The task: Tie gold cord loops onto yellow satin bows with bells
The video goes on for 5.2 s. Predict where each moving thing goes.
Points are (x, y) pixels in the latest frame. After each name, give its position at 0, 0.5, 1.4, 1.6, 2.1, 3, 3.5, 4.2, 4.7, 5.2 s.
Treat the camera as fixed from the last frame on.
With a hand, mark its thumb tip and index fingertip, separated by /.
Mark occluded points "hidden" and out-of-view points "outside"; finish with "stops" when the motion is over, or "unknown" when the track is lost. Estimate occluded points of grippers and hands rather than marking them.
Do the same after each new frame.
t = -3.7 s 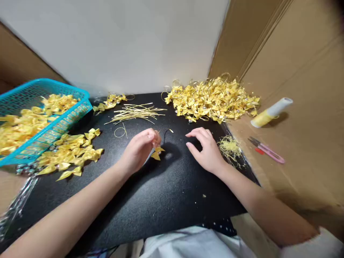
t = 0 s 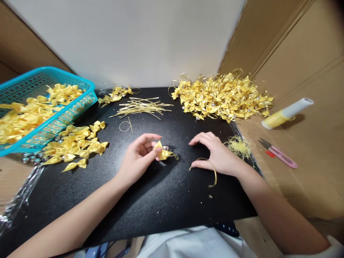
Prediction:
yellow satin bow with bell and gold cord: (163, 153) (167, 154) (172, 155) (175, 160) (178, 164) (178, 163) (177, 163) (178, 164) (184, 171) (181, 166)
curved gold wire tie: (211, 165) (188, 139) stops
left hand: (164, 148)/(160, 140) (167, 151)/(163, 145) (173, 154)/(168, 148) (178, 158)/(172, 151) (182, 163)/(169, 156) (179, 159)/(179, 155) (183, 168)/(180, 161) (182, 166)/(177, 163) (186, 175)/(185, 169) (182, 169)/(184, 160)
right hand: (191, 165)/(191, 148) (204, 141)/(187, 134) (186, 153)/(185, 155) (179, 159)/(174, 154) (176, 162)/(178, 162) (214, 129)/(212, 126) (220, 127)/(218, 129) (223, 128)/(223, 131) (194, 143)/(192, 140) (183, 167)/(186, 166)

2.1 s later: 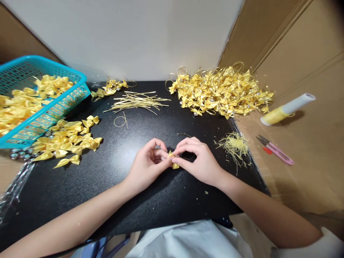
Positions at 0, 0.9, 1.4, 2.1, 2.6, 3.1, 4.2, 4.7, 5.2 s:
yellow satin bow with bell and gold cord: (174, 161) (173, 160) (172, 160) (174, 161) (180, 168) (176, 163) (176, 160) stops
left hand: (178, 160)/(164, 152) (175, 156)/(175, 152) (179, 165)/(176, 158) (178, 163)/(173, 160) (181, 172)/(182, 165) (178, 166)/(181, 157) (178, 165)/(181, 151) (179, 165)/(181, 150) (174, 157)/(172, 150)
right hand: (172, 159)/(174, 159) (211, 125)/(209, 123) (218, 123)/(215, 125) (221, 124)/(221, 128) (190, 140)/(188, 136) (179, 163)/(182, 163) (177, 158)/(180, 164) (176, 157)/(182, 163) (176, 157)/(179, 163)

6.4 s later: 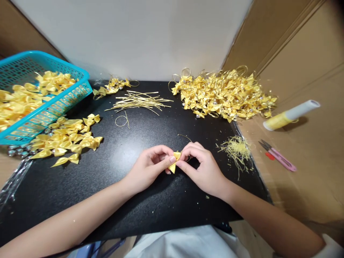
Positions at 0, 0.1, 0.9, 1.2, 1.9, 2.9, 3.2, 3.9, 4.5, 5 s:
yellow satin bow with bell and gold cord: (175, 162) (173, 161) (172, 158) (169, 154) (171, 158) (175, 162) (173, 160) (173, 160) (177, 162) (176, 161)
left hand: (178, 159)/(175, 161) (176, 157)/(174, 161) (176, 154)/(174, 159) (173, 151)/(171, 156) (174, 153)/(171, 159) (179, 158)/(175, 163) (178, 157)/(174, 161) stops
right hand: (177, 160)/(182, 166) (178, 160)/(182, 166) (178, 160)/(183, 166) (180, 169)/(187, 174) (187, 154)/(201, 166) (180, 159)/(204, 165) (180, 155)/(203, 167) (178, 166)/(177, 167) (180, 165)/(180, 171) (178, 166)/(179, 171)

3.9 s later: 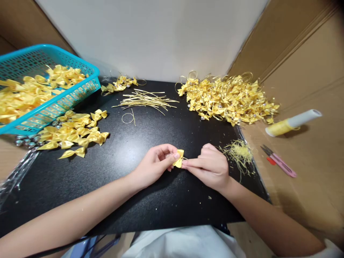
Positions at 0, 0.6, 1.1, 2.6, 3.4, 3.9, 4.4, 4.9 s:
right hand: (184, 165)/(183, 166) (186, 164)/(186, 169) (184, 165)/(185, 169) (185, 163)/(181, 161) (186, 168)/(185, 169) (188, 164)/(187, 168) (187, 164)/(185, 167) (185, 162)/(186, 154)

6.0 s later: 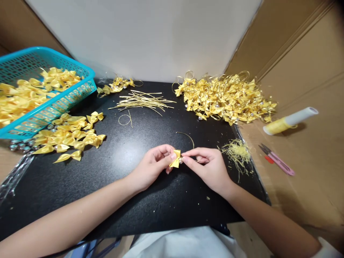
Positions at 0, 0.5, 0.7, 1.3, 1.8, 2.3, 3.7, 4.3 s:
yellow satin bow with bell and gold cord: (176, 159) (179, 162) (179, 162) (180, 164) (182, 165) (180, 167) (179, 158) (179, 159)
left hand: (180, 156)/(176, 160) (182, 158)/(178, 156) (179, 158)/(178, 146) (176, 161)/(177, 164) (175, 165)/(176, 168) (177, 170)/(176, 175) (182, 161)/(178, 164) (184, 162)/(179, 165)
right hand: (184, 159)/(181, 158) (183, 158)/(183, 161) (183, 158)/(183, 162) (182, 160)/(183, 164) (182, 166)/(184, 166) (180, 169)/(184, 169) (183, 159)/(181, 160) (185, 158)/(186, 165)

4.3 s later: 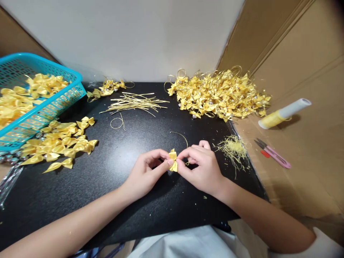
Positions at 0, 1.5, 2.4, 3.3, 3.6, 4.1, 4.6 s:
yellow satin bow with bell and gold cord: (173, 161) (171, 162) (171, 160) (174, 171) (174, 164) (169, 159) (162, 153)
left hand: (177, 163)/(173, 167) (174, 163)/(173, 168) (173, 162)/(173, 165) (177, 168)/(175, 174) (176, 164)/(172, 171) (172, 160)/(169, 165) (165, 153)/(163, 159)
right hand: (179, 158)/(181, 165) (179, 164)/(190, 174) (187, 160)/(183, 158) (171, 164)/(177, 170) (181, 155)/(182, 159) (181, 163)/(183, 170) (195, 146)/(195, 153)

